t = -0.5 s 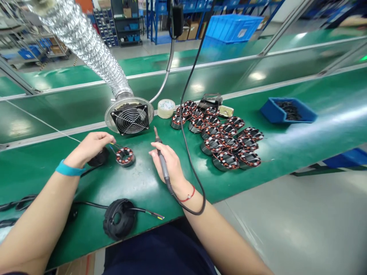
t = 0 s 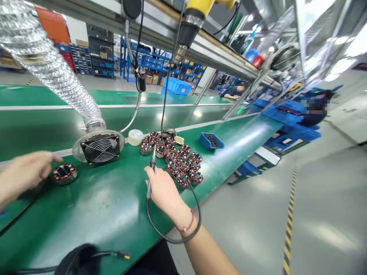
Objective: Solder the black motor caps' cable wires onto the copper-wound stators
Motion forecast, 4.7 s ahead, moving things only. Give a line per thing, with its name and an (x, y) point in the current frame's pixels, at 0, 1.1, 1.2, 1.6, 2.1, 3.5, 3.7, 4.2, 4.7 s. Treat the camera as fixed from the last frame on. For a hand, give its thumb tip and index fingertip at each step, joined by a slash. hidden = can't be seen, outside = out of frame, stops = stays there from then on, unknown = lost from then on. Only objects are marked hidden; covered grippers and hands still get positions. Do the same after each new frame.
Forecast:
soldering iron with grey handle: (151, 172) (139, 192) (135, 195) (131, 187) (131, 186) (128, 190) (131, 190) (140, 184) (138, 183)
copper-wound stator: (147, 147) (120, 202) (120, 202) (116, 192) (117, 190) (114, 196) (118, 194) (120, 190) (120, 190)
black motor cap with cable: (80, 262) (80, 262) (80, 262) (80, 262) (80, 262) (80, 262) (80, 262) outside (91, 226)
left hand: (51, 156)/(59, 161) (110, 187)/(112, 192) (110, 190)/(114, 192) (109, 200)/(102, 205) (118, 193)/(110, 206) (112, 182)/(110, 193) (109, 180)/(108, 188) (111, 242)/(108, 248) (111, 201)/(109, 209)
right hand: (149, 180)/(145, 171) (126, 206)/(130, 184) (123, 212)/(125, 190) (117, 200)/(122, 179) (115, 200)/(121, 180) (115, 208)/(115, 185) (120, 203)/(120, 181) (129, 194)/(131, 174) (124, 192)/(128, 175)

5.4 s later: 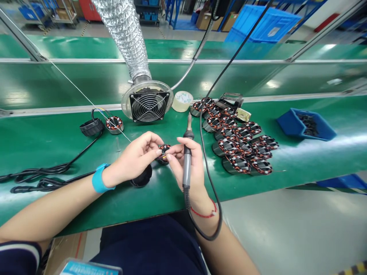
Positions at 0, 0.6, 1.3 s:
left hand: (162, 150)/(162, 146) (162, 154)/(163, 159) (161, 153)/(158, 157)

